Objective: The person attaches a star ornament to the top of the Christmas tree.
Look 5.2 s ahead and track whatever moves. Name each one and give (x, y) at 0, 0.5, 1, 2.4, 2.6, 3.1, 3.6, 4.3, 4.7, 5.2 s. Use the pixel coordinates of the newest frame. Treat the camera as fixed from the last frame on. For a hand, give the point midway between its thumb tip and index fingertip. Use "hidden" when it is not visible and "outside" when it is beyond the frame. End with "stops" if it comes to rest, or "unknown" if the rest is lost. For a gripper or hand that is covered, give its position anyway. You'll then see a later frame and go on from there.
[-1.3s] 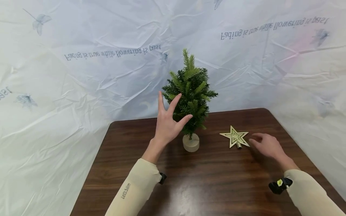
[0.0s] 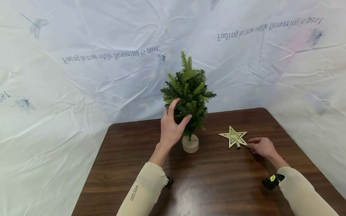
gold star tree topper: (234, 137) (234, 137) (234, 137) (237, 120) (239, 116) (241, 109) (239, 103) (237, 82) (234, 70) (227, 59)
right hand: (252, 144) (251, 144) (250, 145) (248, 130) (250, 127) (252, 121) (251, 114) (249, 95) (247, 84) (240, 74)

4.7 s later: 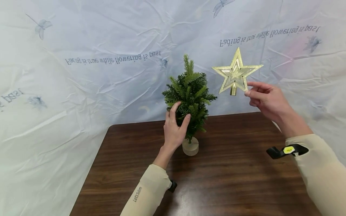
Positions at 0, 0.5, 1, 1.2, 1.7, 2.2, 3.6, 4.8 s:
gold star tree topper: (236, 74) (229, 63) (216, 47) (211, 43) (205, 28) (190, 24) (183, 32) (190, 42)
right hand: (248, 88) (242, 78) (228, 64) (224, 59) (217, 47) (204, 42) (200, 46) (205, 55)

